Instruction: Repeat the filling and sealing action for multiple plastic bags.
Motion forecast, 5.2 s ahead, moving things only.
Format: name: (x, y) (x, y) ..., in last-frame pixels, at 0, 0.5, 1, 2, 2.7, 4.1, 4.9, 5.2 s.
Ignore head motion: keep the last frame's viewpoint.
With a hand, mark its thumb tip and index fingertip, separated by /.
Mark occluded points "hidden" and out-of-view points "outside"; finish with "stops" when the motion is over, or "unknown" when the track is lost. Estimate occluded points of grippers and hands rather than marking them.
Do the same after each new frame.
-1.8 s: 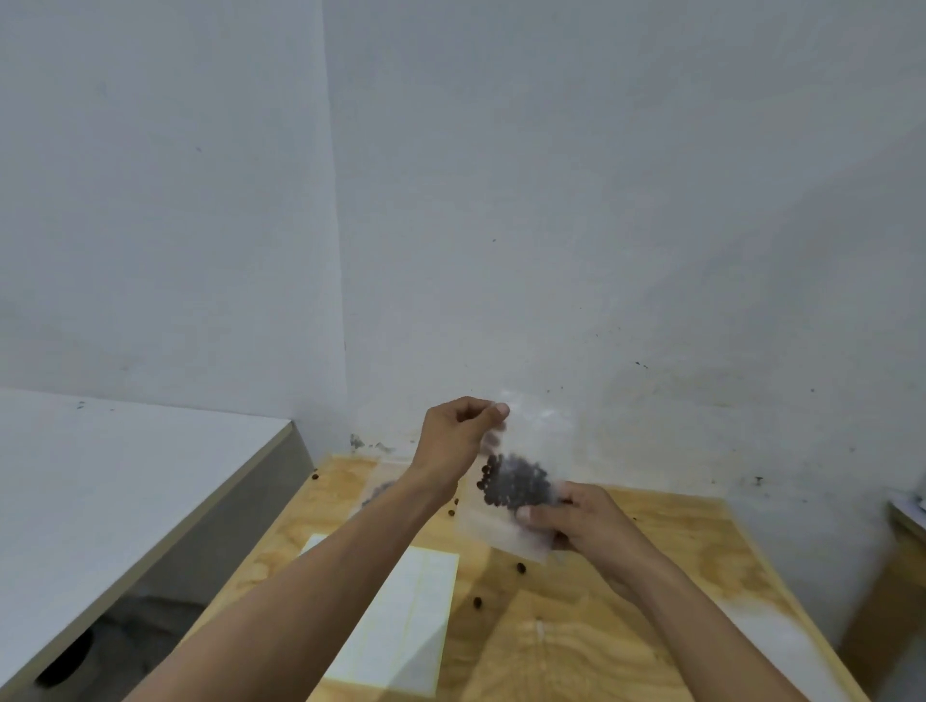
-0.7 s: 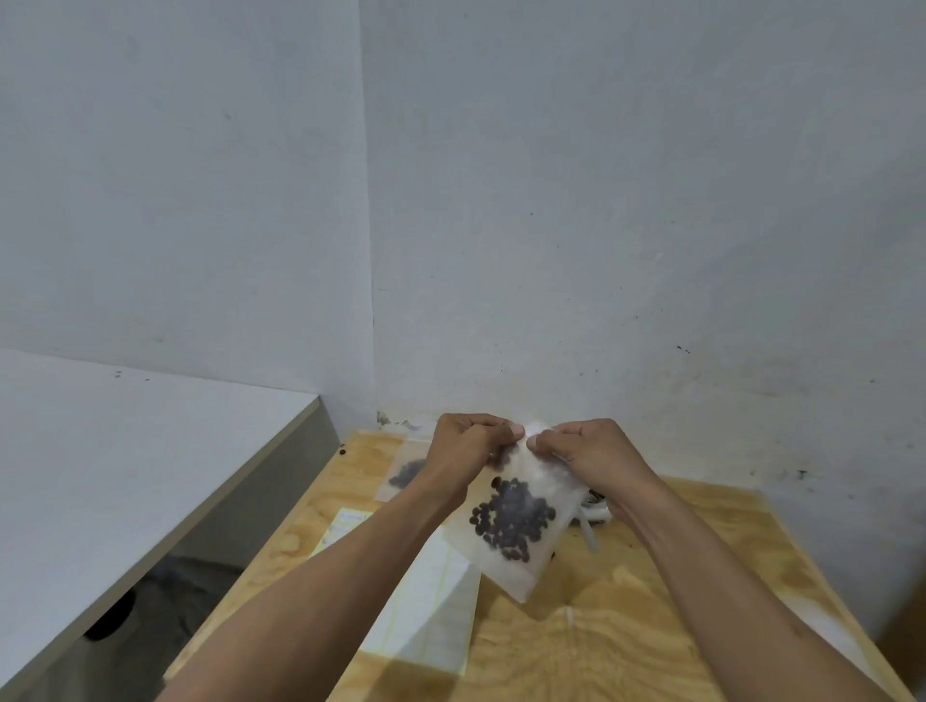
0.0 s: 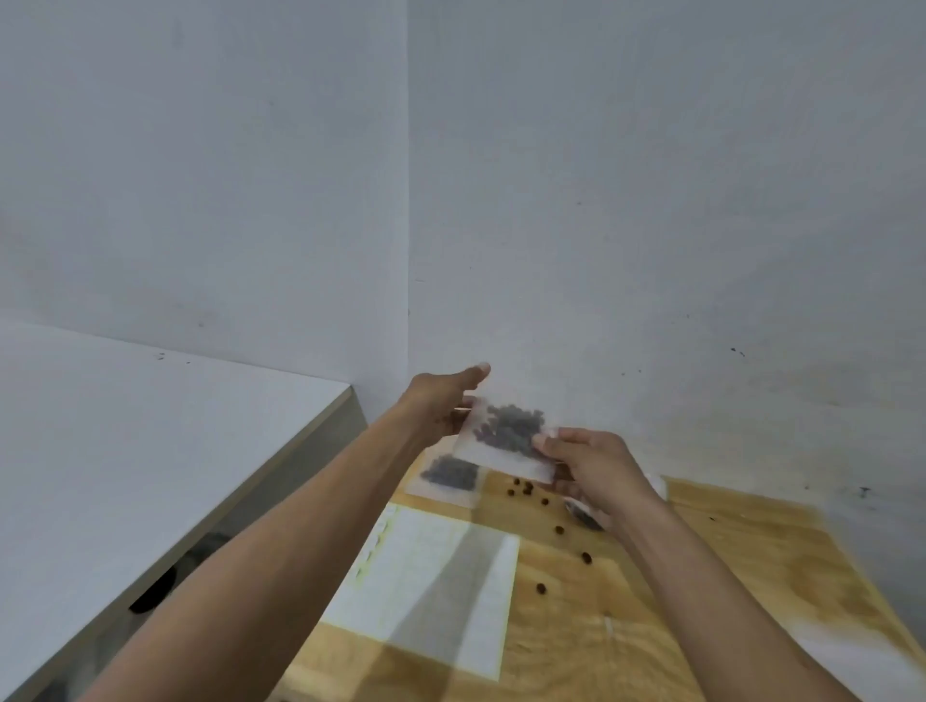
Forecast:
translucent plastic zip bag: (508, 433) (462, 449) (456, 458) stops
translucent plastic zip bag: hidden hidden hidden outside outside (640, 448) (634, 436) (617, 426)
left hand: (491, 375)/(478, 394) (442, 455)/(428, 465) (431, 464)/(418, 469) (790, 585)/(766, 554) (845, 694)/(801, 608) (601, 391)/(613, 402) (618, 406)/(618, 424) (632, 493)/(614, 367)
right hand: (535, 444)/(534, 449) (467, 456)/(482, 463) (451, 465)/(475, 479) (840, 624)/(891, 647) outside (597, 367)/(597, 402) (627, 411)/(623, 421) (621, 425)/(591, 416)

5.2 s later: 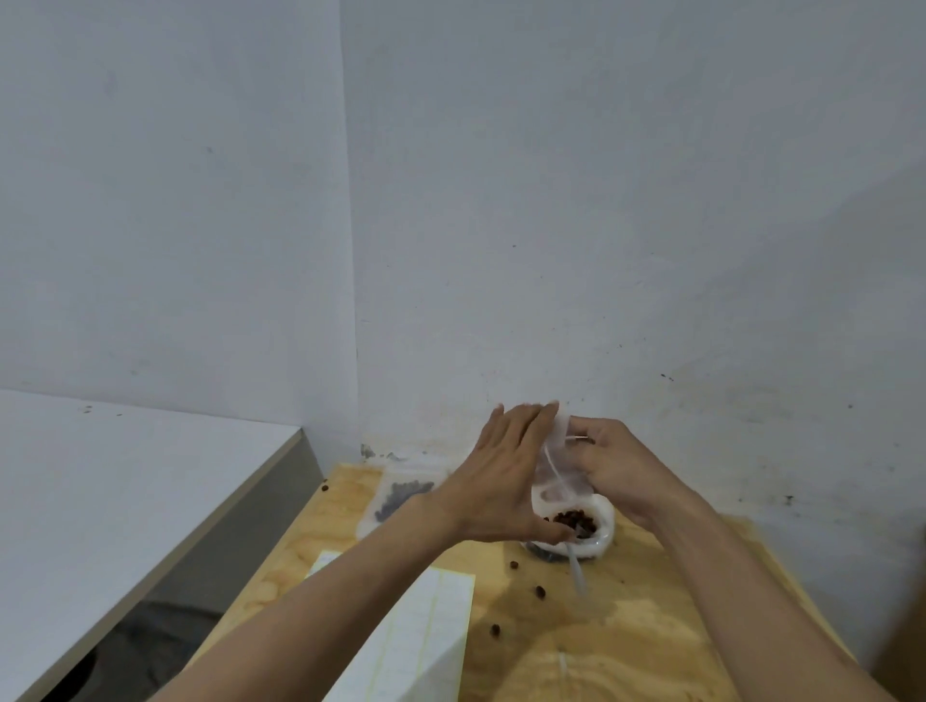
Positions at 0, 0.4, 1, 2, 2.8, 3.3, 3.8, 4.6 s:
translucent plastic zip bag: (554, 460) (535, 466) (536, 487) (530, 522) (514, 510) (503, 524) (518, 538) (485, 529)
metal spoon: (574, 564) (574, 564) (574, 564) (621, 530) (617, 474) (597, 449) (618, 519) (614, 477)
left hand: (575, 524)/(552, 401) (550, 509)/(533, 424) (561, 513)/(526, 459) (593, 490)/(561, 489) (543, 526)/(512, 464) (551, 518)/(518, 470) (583, 503)/(553, 510) (543, 492)/(501, 452)
right hand: (561, 457)/(532, 451) (563, 450)/(557, 443) (577, 477)/(566, 469) (649, 518)/(639, 551) (658, 463)/(640, 484) (625, 421)/(623, 463) (646, 499)/(653, 537) (653, 472)/(635, 490)

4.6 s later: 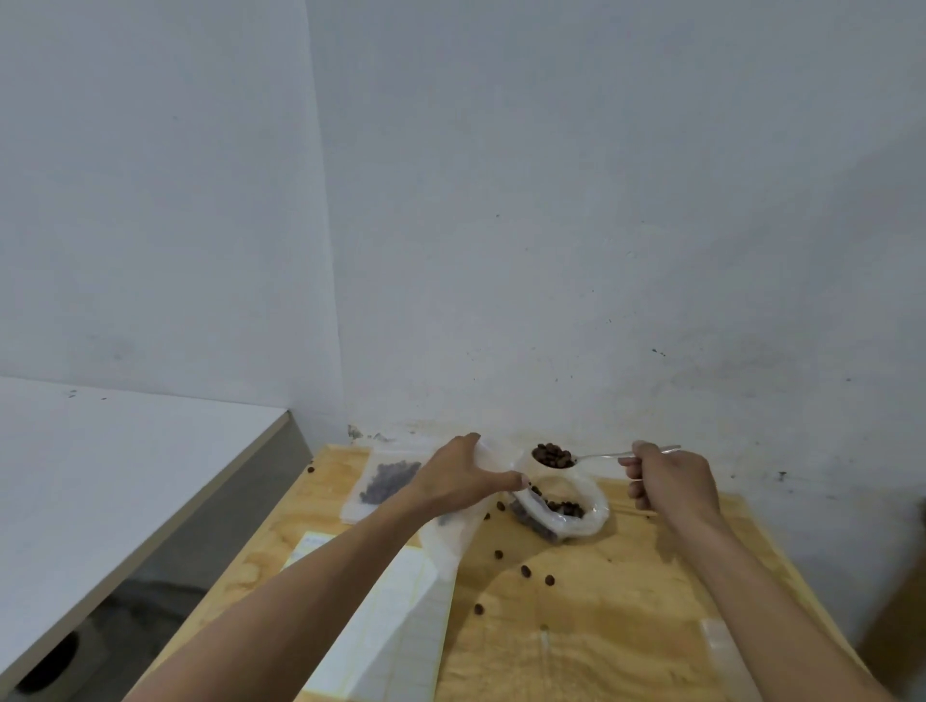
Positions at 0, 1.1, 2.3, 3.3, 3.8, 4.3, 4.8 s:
translucent plastic zip bag: (466, 510) (453, 505) (468, 521) (470, 502) (475, 497) (503, 485) (458, 528)
metal spoon: (600, 456) (594, 430) (604, 481) (576, 497) (577, 546) stops
left hand: (527, 472)/(486, 432) (525, 465)/(485, 433) (539, 485)/(514, 474) (518, 426)/(469, 421) (524, 417)/(483, 440) (485, 408)/(482, 415) (469, 427)/(473, 433)
right hand: (640, 450)/(622, 468) (622, 402)/(612, 436) (640, 474)/(621, 496) (578, 507)/(571, 494) (588, 524)/(553, 489) (518, 512)/(512, 488) (486, 441)/(493, 441)

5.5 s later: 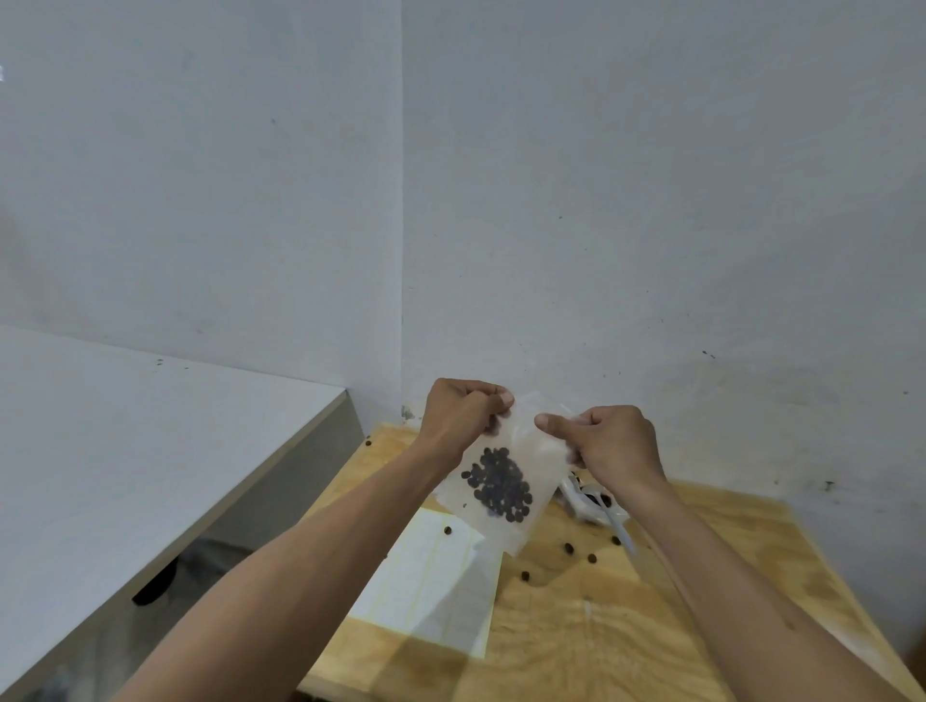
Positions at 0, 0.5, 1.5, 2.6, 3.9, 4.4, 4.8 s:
translucent plastic zip bag: (502, 478) (487, 457) (445, 458) (437, 456) stops
translucent plastic zip bag: hidden hidden hidden outside (677, 445) (615, 474) (588, 480)
left hand: (506, 399)/(510, 403) (474, 385)/(474, 385) (432, 450)/(414, 462) (721, 542)/(707, 509) (660, 415)/(665, 414) (591, 417)/(585, 421) (551, 430)/(546, 452)
right hand: (537, 414)/(563, 442) (527, 419)/(533, 434) (453, 452)/(467, 467) (773, 572)/(809, 571) (707, 387)/(683, 425) (590, 391)/(585, 424) (577, 430)/(593, 445)

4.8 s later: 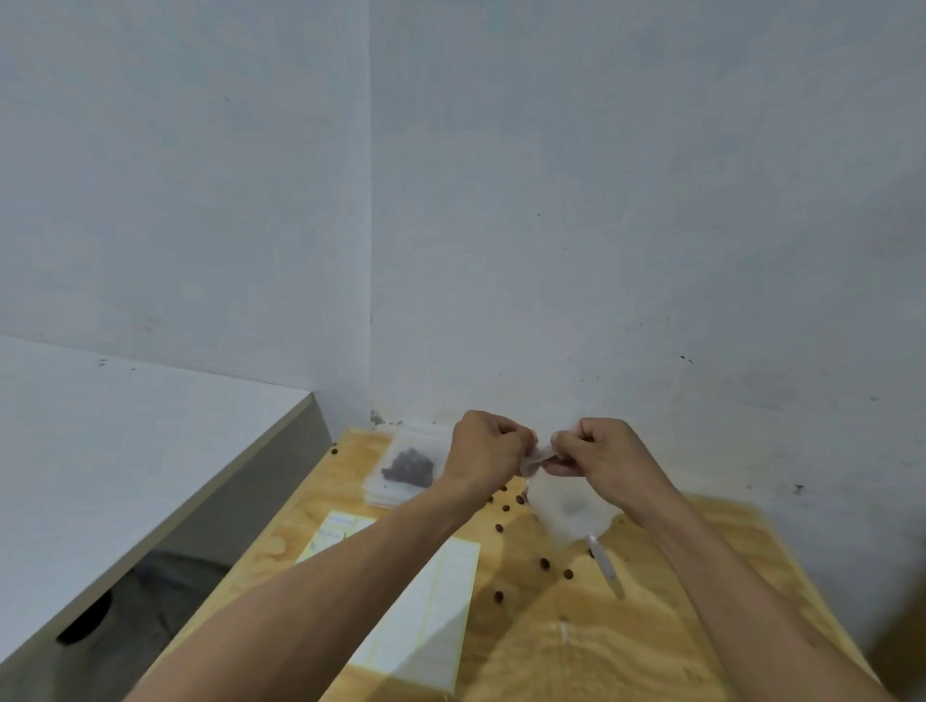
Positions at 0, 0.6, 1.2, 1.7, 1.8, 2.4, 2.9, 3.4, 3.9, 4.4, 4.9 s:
translucent plastic zip bag: (567, 496) (551, 426) (549, 453) (547, 457) (556, 459) (500, 504) (534, 498) (547, 480) (529, 505) (518, 506) (529, 514)
metal spoon: (600, 556) (600, 556) (600, 556) (600, 556) (600, 556) (600, 556) (610, 481) (619, 514) (626, 505) (622, 439) (630, 481)
left hand: (528, 442)/(523, 465) (572, 450)/(548, 397) (557, 507)/(540, 400) (554, 497)/(539, 412) (565, 505)/(547, 414) (560, 479)/(523, 433) (592, 454)/(551, 461) (582, 443)/(564, 458) (591, 483)/(547, 483) (568, 502)/(538, 443) (586, 494)/(562, 477)
right hand: (556, 441)/(572, 458) (578, 431)/(561, 430) (577, 449)/(558, 455) (564, 445)/(573, 447) (562, 462)/(595, 476) (625, 519)/(584, 488) (624, 482)/(619, 490) (659, 497)/(653, 532) (668, 500)/(644, 520) (663, 423)/(645, 455) (654, 460)/(651, 494)

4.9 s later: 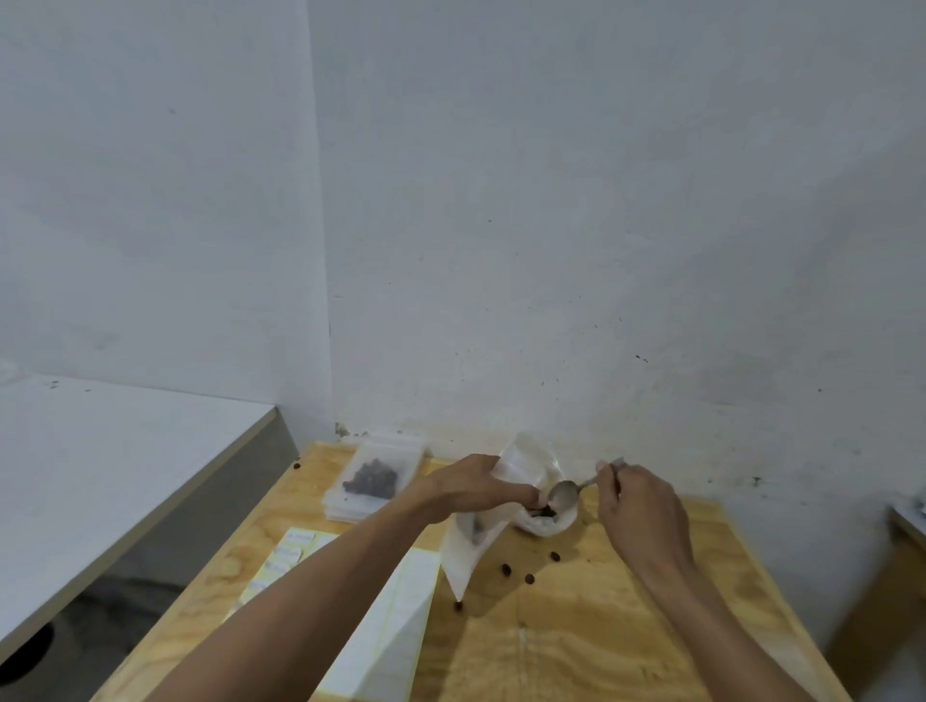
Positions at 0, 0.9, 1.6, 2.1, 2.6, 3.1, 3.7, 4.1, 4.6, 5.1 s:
translucent plastic zip bag: (485, 521) (482, 522) (475, 522) (506, 510) (494, 512) (471, 520) (478, 526) (472, 505) (478, 472) (496, 495)
metal spoon: (587, 482) (602, 497) (577, 422) (595, 495) (599, 513) (600, 448) (572, 428) (584, 496) (636, 553) hidden
left hand: (541, 498)/(520, 482) (552, 498)/(516, 496) (539, 491)/(510, 476) (555, 457)/(513, 461) (551, 469)/(512, 477) (534, 494)/(505, 476) (539, 502)/(513, 477) (523, 444)/(477, 447) (515, 399)/(469, 401) (489, 412)/(488, 421)
right hand: (607, 460)/(607, 495) (632, 497)/(607, 512) (604, 395)/(600, 438) (617, 481)/(612, 521) (628, 511)/(603, 530) (634, 447)/(613, 463) (605, 409)/(604, 458) (606, 475)/(602, 518) (472, 483)/(488, 463) (515, 435)/(524, 423)

